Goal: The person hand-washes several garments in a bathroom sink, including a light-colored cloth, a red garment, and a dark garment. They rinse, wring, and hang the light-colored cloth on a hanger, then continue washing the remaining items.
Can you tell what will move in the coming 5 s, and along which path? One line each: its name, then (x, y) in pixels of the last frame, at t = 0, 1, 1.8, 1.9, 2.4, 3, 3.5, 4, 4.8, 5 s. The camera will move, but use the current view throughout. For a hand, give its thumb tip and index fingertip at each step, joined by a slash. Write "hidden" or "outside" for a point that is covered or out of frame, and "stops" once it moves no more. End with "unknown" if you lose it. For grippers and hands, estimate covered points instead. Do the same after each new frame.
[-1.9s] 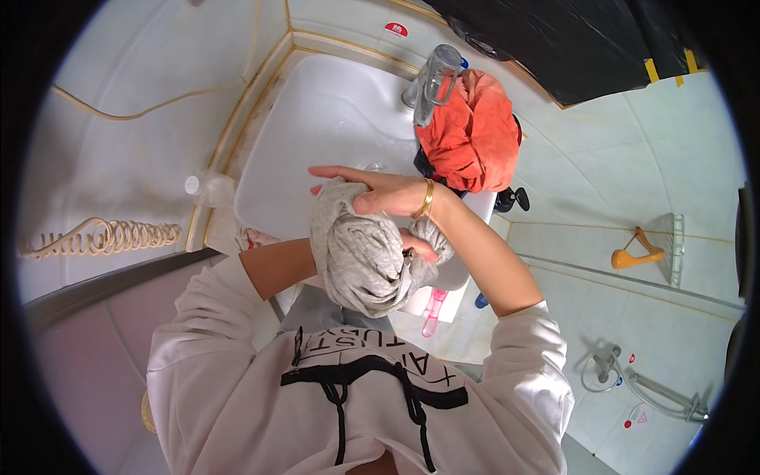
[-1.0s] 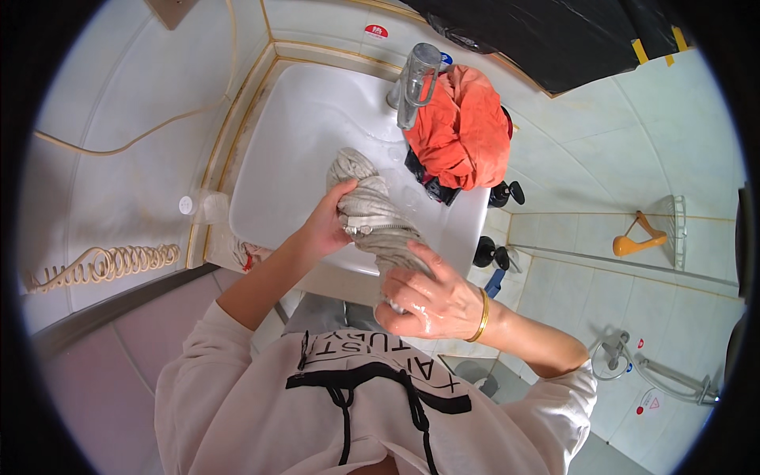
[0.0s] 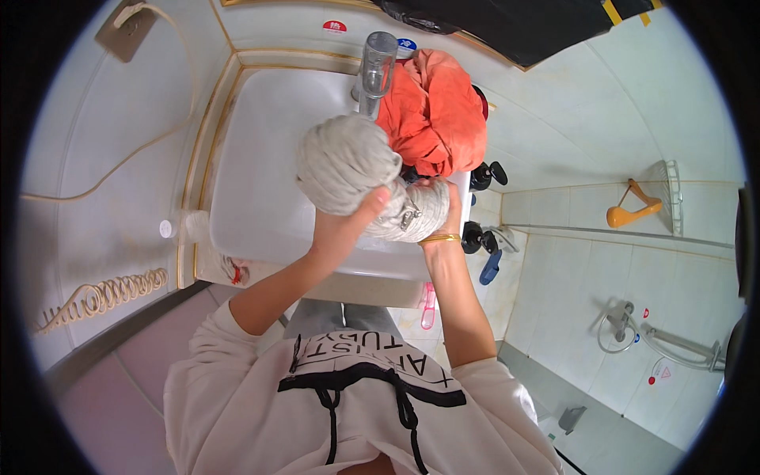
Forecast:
light gray cloth: (374, 190) (406, 270) (384, 260) (383, 273) (335, 286) (353, 279) (372, 350) (379, 434) outside outside
left hand: (382, 193)/(365, 161) (418, 288)/(430, 278) (356, 203)/(380, 217) (369, 213)/(396, 225) (405, 202)/(409, 227) (383, 220)/(392, 230) (359, 336)/(380, 306) (391, 452)/(351, 436) outside outside
right hand: (442, 176)/(433, 180) (375, 203)/(371, 204) (413, 163)/(365, 159) (412, 166)/(350, 158) (375, 157)/(373, 166) (361, 172)/(362, 183) (414, 349)/(398, 317) (419, 435)/(402, 412) outside outside

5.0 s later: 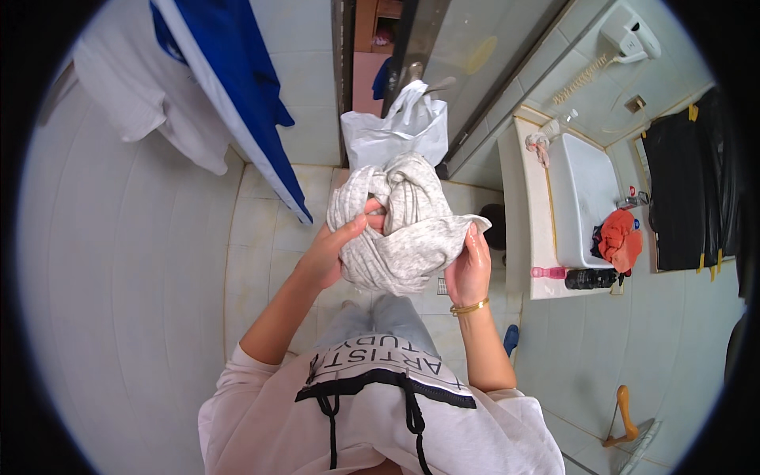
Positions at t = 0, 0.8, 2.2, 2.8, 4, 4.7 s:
light gray cloth: (398, 228) (326, 245) (289, 216) (296, 227) (255, 222) (230, 273)
left hand: (364, 217)/(380, 202) (227, 273)/(226, 260) (196, 229)/(208, 218) (218, 282)/(222, 278) (258, 241)/(248, 210) (165, 254)/(195, 267)
right hand: (474, 229)/(459, 219) (386, 180)/(377, 147) (299, 183)/(302, 167) (262, 159)/(259, 156) (203, 177)/(213, 185) (317, 273)/(298, 249)

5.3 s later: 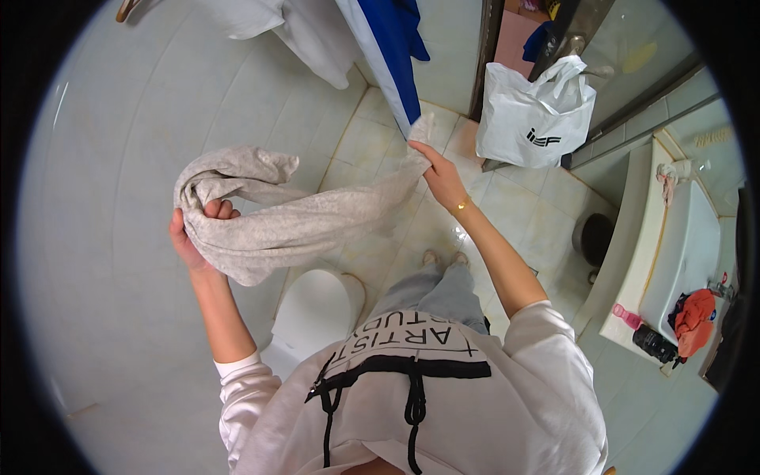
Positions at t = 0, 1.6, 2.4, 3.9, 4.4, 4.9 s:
light gray cloth: (273, 220) (256, 255) (254, 215) (279, 182) (193, 116) (178, 65)
left hand: (170, 213)/(203, 203) (165, 284)/(193, 230) (214, 232)/(235, 187) (228, 187)/(277, 170) (171, 83)/(188, 76) (169, 33)/(183, 51)
right hand: (427, 167)/(413, 141) (387, 207)/(387, 198) (269, 195)/(275, 168) (234, 161)/(235, 153) (198, 132)/(202, 91) (166, 62)/(179, 40)

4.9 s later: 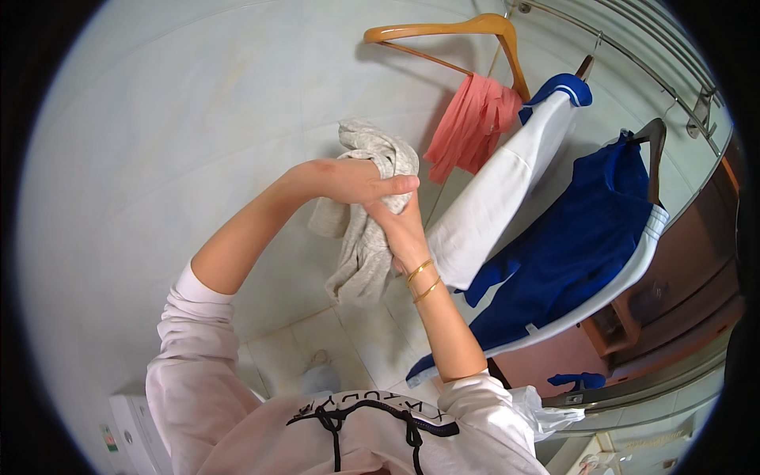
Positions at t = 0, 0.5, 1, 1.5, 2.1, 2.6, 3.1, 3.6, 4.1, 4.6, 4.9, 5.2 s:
light gray cloth: (368, 208) (392, 150) (438, 122) (440, 106) (458, 129) (437, 117) (423, 128) (454, 115) (449, 96) (444, 127) (432, 107) (408, 113)
light wooden hanger: (463, 42) (463, 42) (465, 38) (477, 50) (477, 50) (477, 50) (474, 62) (458, 50) (450, 45) (456, 52) (456, 47) (447, 50)
left hand: (408, 177)/(379, 188) (375, 79)/(379, 85) (410, 58)/(403, 34) (433, 54)/(438, 54) (456, 74)/(469, 50) (421, 72)/(420, 61) (429, 83)/(425, 83) (413, 88)/(409, 100) (414, 91)/(397, 59) (424, 77)/(421, 57) (422, 71)/(417, 47) (416, 70)/(417, 48)
right hand: (369, 197)/(389, 172) (432, 119)/(420, 109) (500, 69)/(498, 61) (465, 52)/(462, 57) (483, 66)/(487, 74) (457, 68)/(463, 63) (418, 157)/(454, 147) (506, 66)/(507, 66) (499, 59)/(487, 54) (476, 60)/(492, 61) (456, 61)/(458, 54) (465, 57)/(463, 57)

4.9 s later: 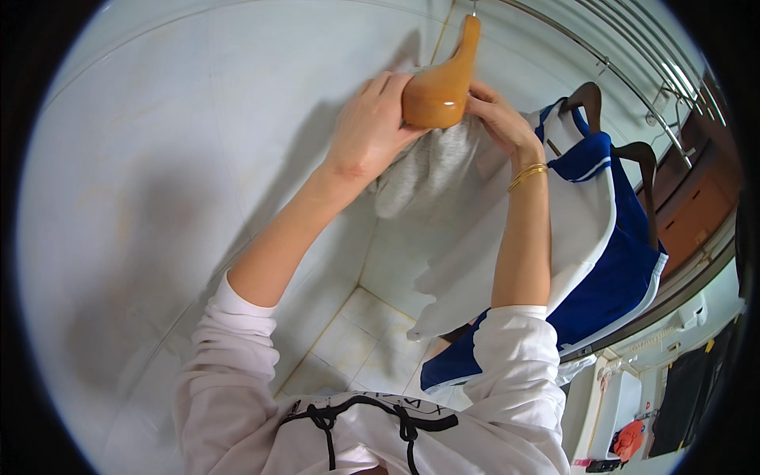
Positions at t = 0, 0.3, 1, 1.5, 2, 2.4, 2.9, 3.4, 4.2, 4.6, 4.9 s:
light gray cloth: (427, 164) (397, 177) (384, 153) (408, 150) (395, 152) (394, 143) (391, 152) (405, 150) (386, 168) (365, 155) (358, 161)
light wooden hanger: (451, 77) (431, 78) (420, 48) (431, 70) (437, 54) (421, 55) (415, 52) (414, 57) (414, 59) (414, 66) (418, 71)
left hand: (421, 124)/(408, 85) (402, 116)/(397, 81) (329, 65)/(338, 56) (411, 137)/(391, 102) (372, 90)/(378, 79) (355, 85)/(363, 81) (352, 86)/(356, 85) (359, 87)/(371, 82) (343, 102)/(343, 96) (332, 84)/(336, 79) (357, 61)/(356, 54)
right hand: (460, 102)/(445, 81) (460, 89)/(445, 82) (446, 81)/(443, 80) (427, 117)/(420, 119) (456, 97)/(442, 95) (451, 95)/(454, 99) (426, 65)/(412, 77) (476, 92)/(488, 94) (404, 111)/(400, 107) (406, 123)/(432, 99) (433, 109)/(434, 97)

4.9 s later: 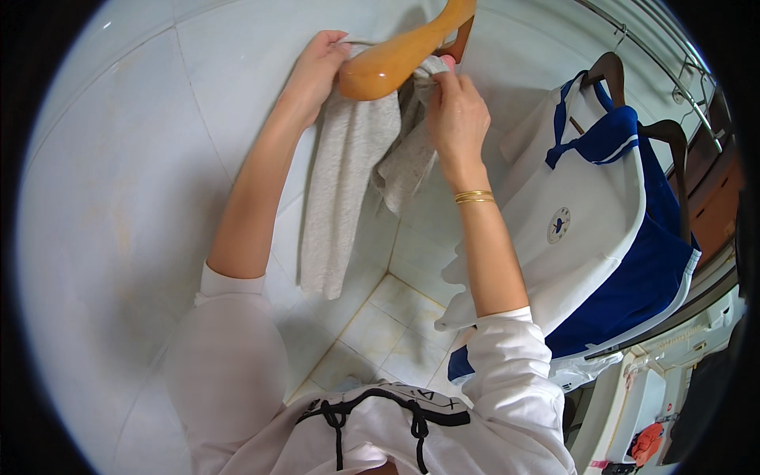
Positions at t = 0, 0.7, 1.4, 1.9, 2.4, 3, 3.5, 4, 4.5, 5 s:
light gray cloth: (362, 148) (450, 164) (473, 197) (500, 184) (500, 180) (488, 176) (493, 181) (495, 167) (499, 171) (491, 174)
light wooden hanger: (418, 50) (418, 50) (522, 68) (539, 70) (536, 78) (528, 70) (531, 69) stops
left hand: (350, 46)/(351, 39) (413, 93)/(429, 62) (517, 154)/(522, 108) (488, 148)/(485, 123) (508, 149)/(509, 148) (488, 91)/(485, 91) (528, 118)/(516, 114) (527, 68)/(517, 78) (497, 128)/(503, 117) (482, 83)/(478, 74)
right hand: (439, 88)/(438, 76) (527, 106)/(515, 101) (567, 171)/(549, 172) (568, 200)/(567, 195) (569, 176)/(588, 170) (558, 178)/(579, 172) (557, 180)/(580, 175) (561, 181)/(583, 176) (557, 182)/(583, 180) (547, 180)/(573, 176)

